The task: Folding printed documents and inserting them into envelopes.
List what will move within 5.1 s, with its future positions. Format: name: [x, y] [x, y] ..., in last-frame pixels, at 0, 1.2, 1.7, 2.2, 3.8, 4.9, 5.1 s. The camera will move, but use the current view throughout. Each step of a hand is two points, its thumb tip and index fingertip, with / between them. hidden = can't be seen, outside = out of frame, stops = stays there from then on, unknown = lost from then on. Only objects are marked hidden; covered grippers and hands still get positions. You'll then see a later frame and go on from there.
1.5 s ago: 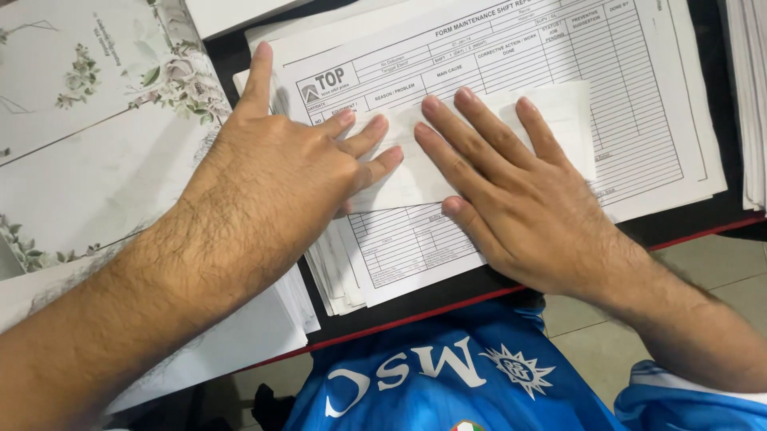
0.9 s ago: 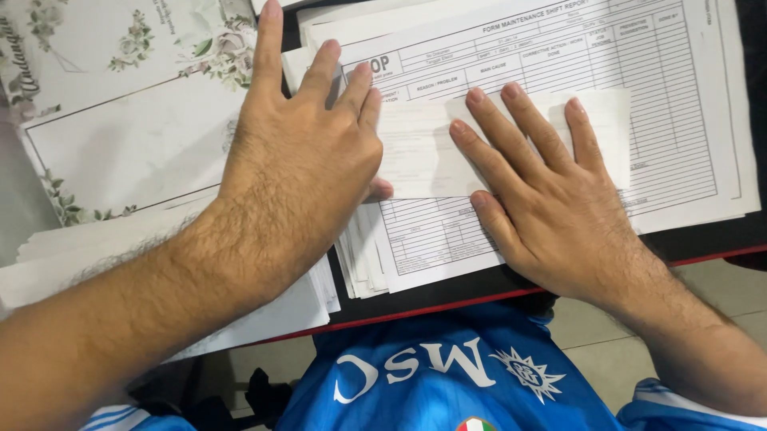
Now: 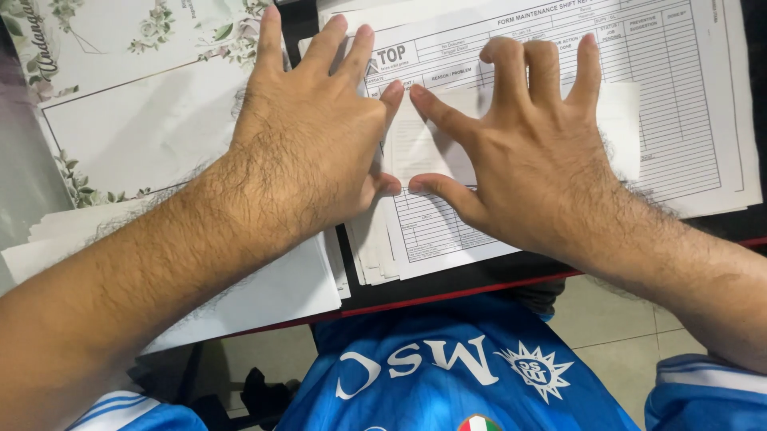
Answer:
folded white paper slip: [513, 135] [506, 142] [508, 135] [515, 143] outside [598, 114] [577, 105]
white envelope with blue-patterned seal strip: outside outside outside outside [492, 179] [464, 169] [468, 167]
left hand: [399, 194]/[396, 88] [430, 111]/[357, 56] outside outside [465, 72]/[511, 91] [491, 241]/[520, 138] [491, 223]/[554, 155]
right hand: [411, 190]/[419, 84] [615, 189]/[644, 86] [554, 190]/[559, 84] [560, 172]/[584, 93] outside [633, 125]/[633, 68] [620, 116]/[618, 59]

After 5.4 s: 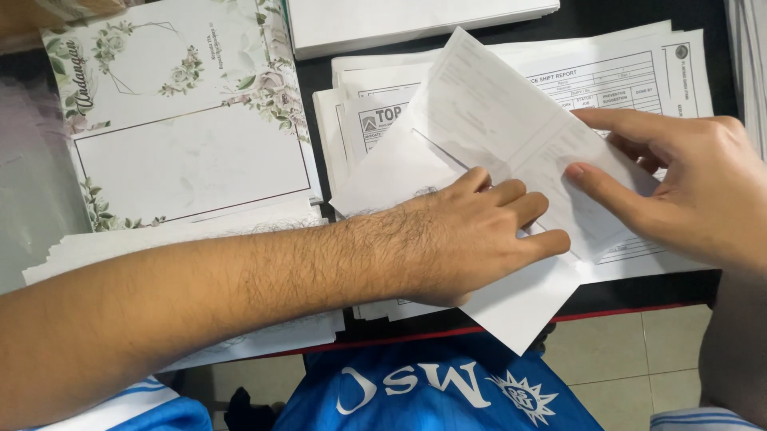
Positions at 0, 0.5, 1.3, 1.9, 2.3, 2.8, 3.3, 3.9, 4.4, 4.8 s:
folded white paper slip: [533, 146] [528, 143] [519, 153] hidden hidden hidden hidden hidden hidden hidden
white envelope with blue-patterned seal strip: [461, 225] [469, 212] [491, 201] [498, 195] [504, 201] [504, 192] [486, 195] [496, 185] [456, 175] [112, 360]
left hand: [468, 274]/[562, 241] [502, 216]/[538, 221] [521, 226]/[544, 230] [536, 230]/[568, 243] [530, 233]/[569, 255] [539, 222]/[575, 233] [508, 167]/[593, 130] [471, 254]/[548, 157] [394, 216]/[410, 165] [206, 398]/[151, 303]
right hand: [573, 175]/[579, 118] [580, 157]/[561, 98] [566, 184]/[551, 157] [568, 209]/[535, 190] [562, 223]/[530, 240] [635, 172]/[649, 79] [585, 238]/[591, 135] [573, 215]/[585, 179] [579, 153]/[573, 113] [260, 283]/[234, 263]

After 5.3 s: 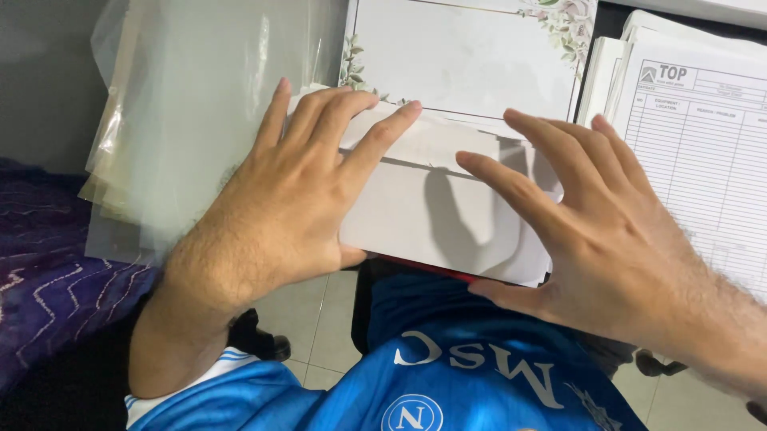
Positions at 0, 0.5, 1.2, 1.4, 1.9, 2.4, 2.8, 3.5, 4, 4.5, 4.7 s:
white envelope with blue-patterned seal strip: [419, 189] [417, 178] [424, 184] [420, 177] [416, 180] [418, 179] [455, 177] stops
TOP maintenance shift report form: [713, 192] [713, 192] [713, 192] [713, 192] [713, 192] [713, 192] [713, 192] [727, 189] [701, 181] outside outside
left hand: [364, 263]/[410, 106] [449, 202]/[438, 97] [419, 183]/[427, 123] [413, 226]/[418, 186] [415, 231]/[420, 191] [438, 240]/[440, 214] [534, 225]/[494, 231] [681, 279]/[698, 268] [613, 255]/[673, 253] outside [750, 243]/[687, 106]
right hand: [475, 298]/[468, 154] [476, 279]/[465, 160] [414, 285]/[431, 171] [417, 283]/[433, 172] [429, 257]/[451, 207] [444, 257]/[452, 206] [650, 300]/[676, 263] outside outside outside outside

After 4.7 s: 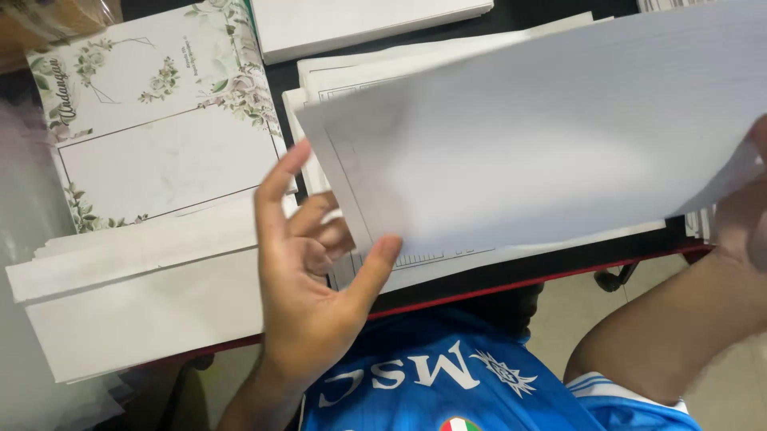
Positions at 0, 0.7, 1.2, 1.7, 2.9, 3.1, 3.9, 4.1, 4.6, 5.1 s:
TOP maintenance shift report form: [545, 150] [507, 191] [482, 205] [436, 224] [481, 267] [474, 265] [471, 264] [472, 264] [489, 238] [494, 231]
left hand: [391, 245]/[295, 155] [398, 244]/[346, 155] [396, 240]/[324, 156] [421, 245]/[391, 178] [430, 267]/[460, 203] [424, 266]/[458, 203] [421, 260]/[455, 199] [421, 261]/[454, 200] [426, 262]/[427, 201] [419, 247]/[421, 200]
right hand: [702, 136]/[722, 88] [683, 149]/[665, 140] [655, 253]/[639, 167] [510, 340]/[498, 286] [509, 203]/[512, 181] [501, 202]/[505, 184] [502, 197]/[504, 181] [502, 195]/[503, 181] [561, 147]/[569, 142] [592, 135]/[598, 136]

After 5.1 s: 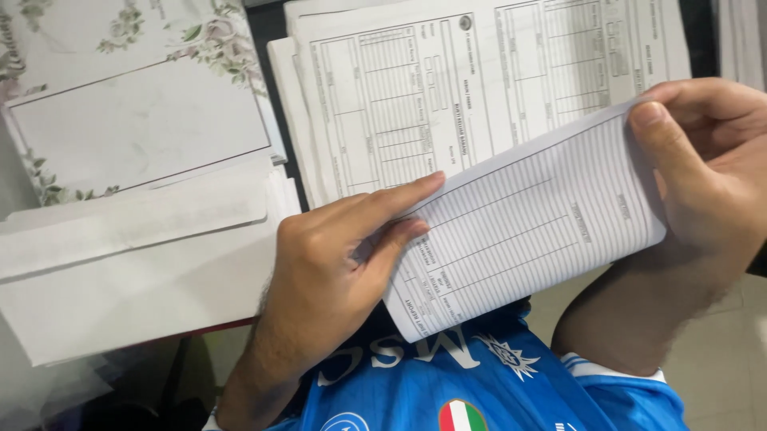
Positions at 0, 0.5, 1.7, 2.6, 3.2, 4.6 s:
TOP maintenance shift report form: [521, 221] [517, 225] [525, 221] [511, 227] [478, 203] [446, 149]
left hand: [428, 233]/[433, 179] [428, 229]/[431, 180] [426, 232]/[422, 178] [409, 236]/[408, 186] [379, 181]/[391, 138] [376, 232]/[438, 129]
right hand: [637, 101]/[643, 103] [618, 116]/[629, 111] [650, 113]/[659, 108] [647, 122]/[642, 119] [585, 109]/[567, 96] [433, 205]/[460, 84]

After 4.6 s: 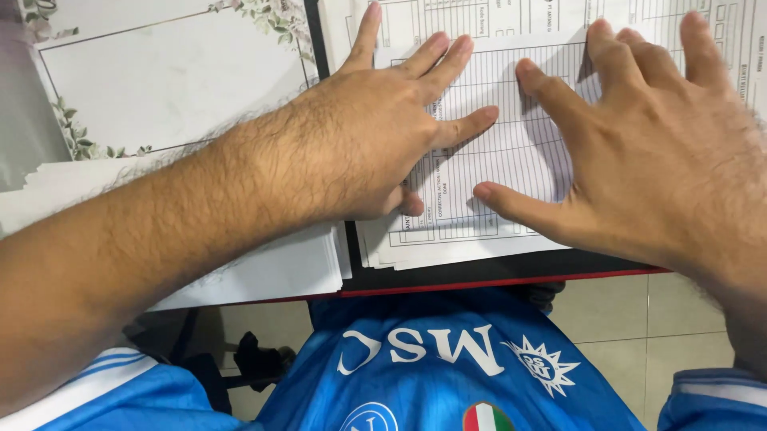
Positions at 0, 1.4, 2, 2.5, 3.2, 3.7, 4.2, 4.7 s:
TOP maintenance shift report form: [503, 138] [508, 135] [509, 135] [513, 136] [527, 132] [511, 139] [503, 143] [506, 137]
left hand: [412, 220]/[495, 114] [399, 234]/[495, 109] [404, 236]/[494, 112] [399, 239]/[495, 111] [406, 241]/[498, 108] [406, 234]/[467, 89] stops
right hand: [484, 199]/[530, 64] [547, 222]/[574, 59] [451, 229]/[529, 31] [529, 228]/[558, 41] [596, 221]/[607, 40] [600, 190]/[521, 46] [485, 240]/[472, 60] [549, 235]/[546, 41]

